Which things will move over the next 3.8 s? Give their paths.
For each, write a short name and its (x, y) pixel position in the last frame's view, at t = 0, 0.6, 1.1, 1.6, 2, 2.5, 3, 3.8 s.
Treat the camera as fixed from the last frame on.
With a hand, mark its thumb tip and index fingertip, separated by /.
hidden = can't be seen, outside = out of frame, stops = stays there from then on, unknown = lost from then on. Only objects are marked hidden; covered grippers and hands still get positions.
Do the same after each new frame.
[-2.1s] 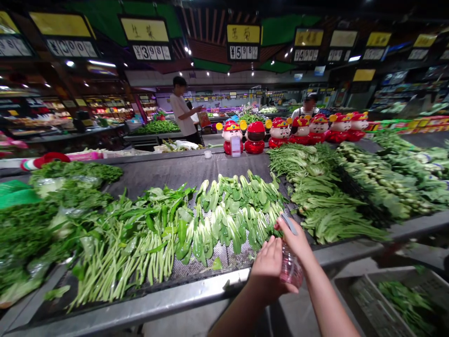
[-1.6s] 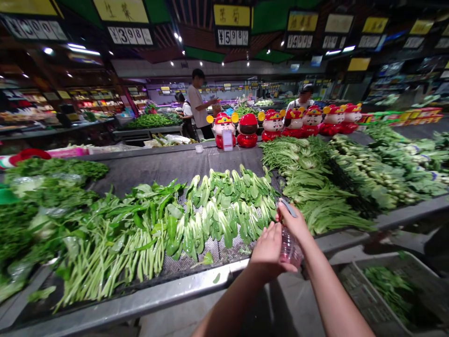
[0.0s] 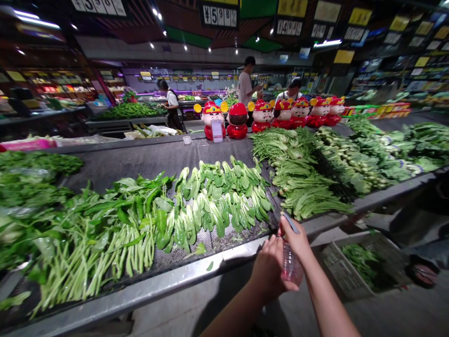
clear pink spray bottle with gray nozzle: (291, 256) (291, 266) (285, 268) (272, 272) (262, 272) (260, 280) (259, 283) (234, 292)
left hand: (303, 289)/(284, 239) (305, 306)/(284, 249) (301, 308)/(277, 251) (287, 306)/(265, 254) (266, 296)/(255, 255) (258, 293)/(253, 262) (256, 293)/(253, 265) (232, 306)/(230, 275)
right hand: (282, 218)/(280, 230) (280, 227)/(278, 233) (273, 231)/(272, 224) (255, 234)/(254, 233) (249, 239)/(248, 236) (253, 245)/(250, 242) (251, 248)/(249, 250) (228, 259)/(230, 250)

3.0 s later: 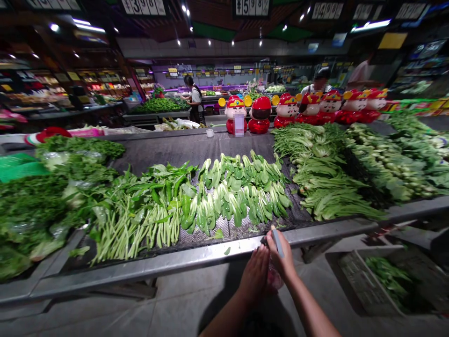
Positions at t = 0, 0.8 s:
clear pink spray bottle with gray nozzle: (274, 269) (251, 272)
left hand: (270, 278)/(269, 252) (248, 285)/(247, 257)
right hand: (269, 236)/(267, 238) (247, 242)/(249, 235)

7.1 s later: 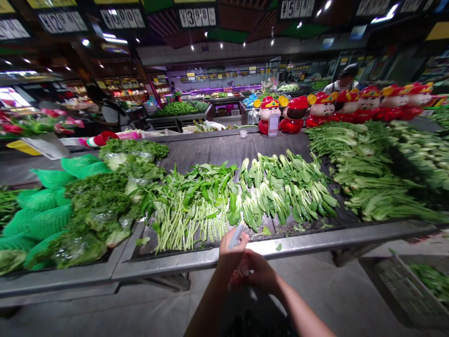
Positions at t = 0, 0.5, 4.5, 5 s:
clear pink spray bottle with gray nozzle: (239, 263) (235, 270) (184, 298) (198, 287)
left hand: (248, 235)/(247, 237) (241, 240)/(239, 235) (195, 257)/(196, 248) (211, 259)/(213, 258)
right hand: (235, 286)/(233, 260) (232, 299)/(228, 267) (178, 321)/(181, 286) (198, 303)/(202, 279)

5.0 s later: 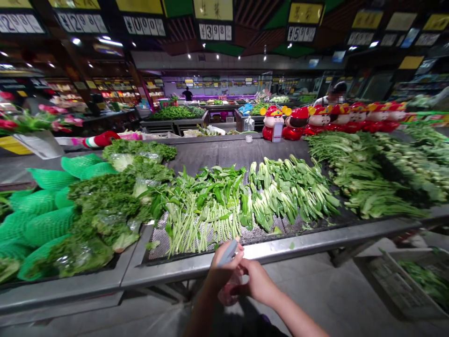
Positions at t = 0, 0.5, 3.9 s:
clear pink spray bottle with gray nozzle: (232, 280) (232, 270) (189, 247)
right hand: (232, 296)/(231, 273) (238, 282)/(234, 267) (185, 263)/(181, 233)

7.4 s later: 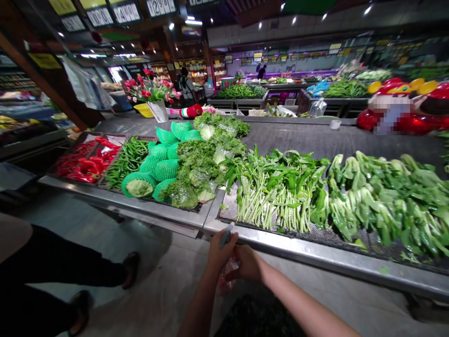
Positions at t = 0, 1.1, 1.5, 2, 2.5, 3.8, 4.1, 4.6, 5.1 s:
clear pink spray bottle with gray nozzle: (228, 265) (248, 250) (260, 246) (270, 244) (275, 240) (280, 202) (296, 209) (330, 222) (354, 228)
left hand: (238, 234)/(234, 241) (260, 224)/(261, 223) (271, 219)/(273, 213) (282, 220)/(283, 216) (287, 214)/(286, 212) (286, 172)/(283, 173) (306, 178)/(300, 182) (342, 188)/(334, 195) (374, 195)/(364, 201)
right hand: (227, 283)/(224, 257) (251, 261)/(250, 243) (267, 259)/(264, 241) (267, 259)/(267, 234) (271, 253)/(272, 231) (277, 207)/(278, 191) (294, 215)/(293, 198) (325, 230)/(325, 214) (346, 236)/(347, 219)

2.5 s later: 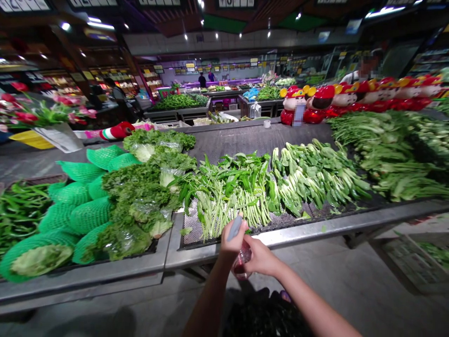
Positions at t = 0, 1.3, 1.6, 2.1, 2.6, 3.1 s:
clear pink spray bottle with gray nozzle: (241, 255) (236, 214) (251, 216) (278, 217) (295, 216) (291, 220)
left hand: (245, 223)/(245, 220) (234, 182)/(233, 183) (252, 183)/(249, 187) (279, 184)/(276, 191) (300, 183)/(296, 190) (298, 189)/(293, 195)
right hand: (240, 270)/(237, 244) (232, 222)/(232, 202) (249, 224)/(247, 205) (275, 228)/(273, 211) (291, 225)/(289, 209) (287, 232)/(287, 216)

